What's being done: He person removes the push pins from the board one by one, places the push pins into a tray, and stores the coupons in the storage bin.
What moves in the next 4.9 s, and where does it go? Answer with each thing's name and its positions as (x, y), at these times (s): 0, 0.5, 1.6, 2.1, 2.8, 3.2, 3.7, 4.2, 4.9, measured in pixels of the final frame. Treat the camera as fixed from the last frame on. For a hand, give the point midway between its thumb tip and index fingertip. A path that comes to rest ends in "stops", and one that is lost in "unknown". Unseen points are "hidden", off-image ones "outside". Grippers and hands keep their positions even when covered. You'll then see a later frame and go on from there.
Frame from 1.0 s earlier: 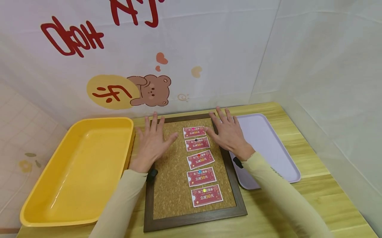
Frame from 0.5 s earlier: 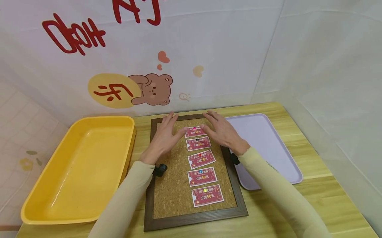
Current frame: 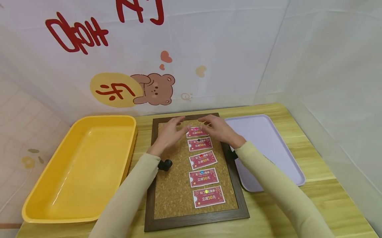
left hand: (187, 122) (186, 126) (188, 130) (189, 128) (189, 130) stops

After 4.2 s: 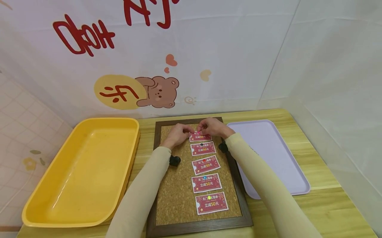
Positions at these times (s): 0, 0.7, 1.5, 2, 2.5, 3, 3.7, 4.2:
red coupon: (200, 136) (200, 136) (200, 136) (201, 136) (197, 132) (200, 129) (192, 129) (183, 131)
pink push pin: (199, 131) (200, 131) (200, 131) (200, 132) (203, 125) (207, 122) (218, 120) (228, 121)
left hand: (192, 134) (192, 134) (192, 134) (192, 134) (190, 128) (191, 123) (180, 121) (170, 123)
right hand: (199, 133) (200, 133) (200, 133) (200, 132) (203, 125) (207, 123) (219, 120) (230, 121)

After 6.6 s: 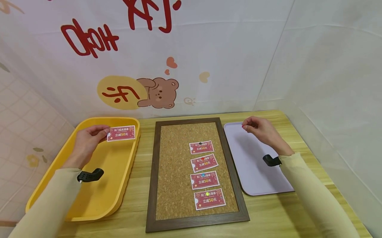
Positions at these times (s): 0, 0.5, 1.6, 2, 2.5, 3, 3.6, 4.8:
red coupon: (121, 134) (120, 136) (122, 143) stops
pink push pin: (242, 127) (240, 129) (238, 134) stops
left hand: (106, 129) (106, 131) (108, 138) (107, 139) (108, 138) (112, 126) (146, 131) (189, 141)
right hand: (245, 127) (241, 130) (239, 134) (238, 134) (238, 134) (239, 131) (225, 132) (204, 139)

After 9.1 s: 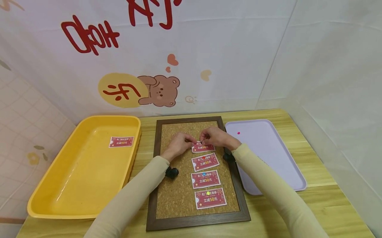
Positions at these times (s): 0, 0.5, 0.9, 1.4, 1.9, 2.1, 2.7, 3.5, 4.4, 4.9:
red coupon: (203, 147) (203, 147) (203, 147) (203, 146) (204, 146) (204, 146) (200, 146) (196, 145) (177, 140) (161, 141)
black push pin: (201, 141) (201, 142) (201, 142) (201, 142) (202, 141) (202, 141) (207, 136) (213, 136) (229, 133) (235, 132)
left hand: (195, 144) (194, 144) (195, 144) (195, 144) (195, 144) (195, 144) (192, 141) (186, 138) (163, 135) (147, 134)
right hand: (202, 143) (202, 143) (202, 144) (202, 144) (202, 143) (202, 143) (208, 139) (214, 137) (230, 134) (236, 132)

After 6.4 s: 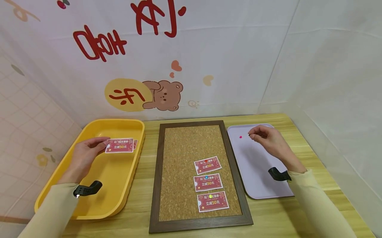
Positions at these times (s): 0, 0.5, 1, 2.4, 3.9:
red coupon: (119, 145) (116, 146) (118, 148) (120, 156) (126, 158)
left hand: (106, 141) (102, 141) (105, 143) (108, 150) (136, 140)

